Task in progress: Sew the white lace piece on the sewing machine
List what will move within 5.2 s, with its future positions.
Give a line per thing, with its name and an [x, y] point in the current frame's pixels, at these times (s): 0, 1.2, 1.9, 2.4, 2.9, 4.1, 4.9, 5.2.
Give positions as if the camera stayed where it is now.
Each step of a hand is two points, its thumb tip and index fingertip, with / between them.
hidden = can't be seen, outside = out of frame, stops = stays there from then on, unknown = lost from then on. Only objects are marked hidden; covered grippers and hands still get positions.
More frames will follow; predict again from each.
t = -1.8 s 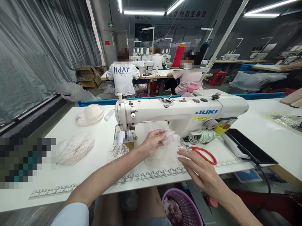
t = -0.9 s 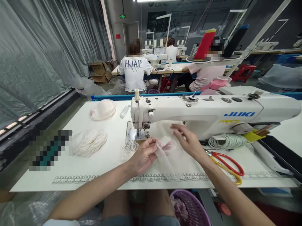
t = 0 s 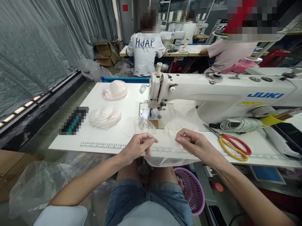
white lace piece: [144, 126] [144, 126] [145, 128] [148, 129] [147, 129] [149, 128] [150, 126] [150, 122]
sheer white mesh piece: [168, 149] [148, 158] [176, 123] [191, 125] stops
left hand: [157, 139]/[158, 143] [140, 147]/[148, 140] [141, 121]/[140, 123] [147, 119]/[146, 123] [146, 118]/[143, 121] [145, 118]/[144, 121] [144, 117]/[149, 119] [145, 111]/[148, 114]
right hand: [177, 138]/[180, 143] [149, 148]/[151, 153] [164, 127]/[169, 127] [156, 125]/[157, 116] [155, 121]/[155, 119] [156, 123]/[153, 117] [156, 123]/[153, 120] [159, 119]/[153, 115]

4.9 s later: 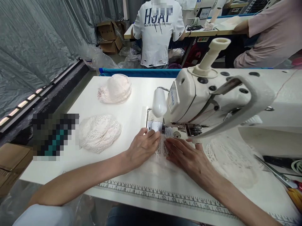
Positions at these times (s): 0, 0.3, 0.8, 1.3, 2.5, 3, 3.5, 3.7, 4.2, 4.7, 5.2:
white lace piece: [160, 151] [161, 143] [170, 138] [169, 140] [167, 142] [169, 145] [169, 143] [169, 143] [161, 132] [157, 125] [159, 127]
left hand: [152, 137]/[160, 139] [154, 128]/[159, 132] [167, 156]/[166, 148] [167, 149]/[162, 151] [163, 155]/[165, 158] [160, 157]/[162, 160] [163, 159]/[166, 160] [163, 160]/[168, 159] [161, 143]/[166, 141] [159, 137]/[164, 136] [155, 141]/[162, 140]
right hand: [171, 151]/[166, 144] [175, 140]/[167, 133] [172, 172]/[168, 154] [171, 152]/[170, 149] [178, 163]/[172, 164] [176, 164]/[172, 166] [175, 166]/[172, 168] [175, 168]/[172, 168] [171, 150]/[168, 137] [173, 146]/[168, 134] [174, 152]/[170, 140]

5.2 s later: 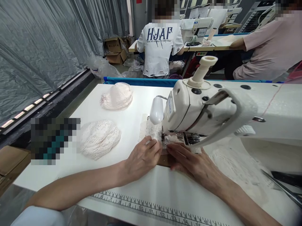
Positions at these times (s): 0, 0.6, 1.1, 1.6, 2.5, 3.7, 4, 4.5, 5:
white lace piece: [158, 135] [156, 131] [146, 155] [147, 173] outside outside outside outside outside
left hand: [154, 149]/[161, 148] [159, 148]/[161, 138] [141, 194]/[143, 192] [156, 158]/[155, 148] outside outside outside outside outside
right hand: [173, 161]/[169, 149] [174, 153]/[171, 144] [166, 178]/[159, 165] [161, 178]/[160, 156] outside outside outside outside outside

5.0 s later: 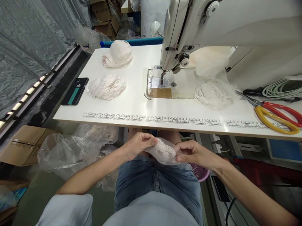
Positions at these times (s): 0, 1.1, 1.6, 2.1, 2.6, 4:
left hand: [159, 140]/[157, 146] [162, 155]/[162, 150] [160, 148]/[161, 147] [165, 150]/[162, 146] [163, 146]/[161, 147] [164, 149]/[161, 150]
right hand: [176, 160]/[173, 159] [167, 149]/[172, 153] [169, 149]/[173, 152] [164, 146]/[168, 150] [164, 144]/[162, 145] [164, 143]/[164, 141]

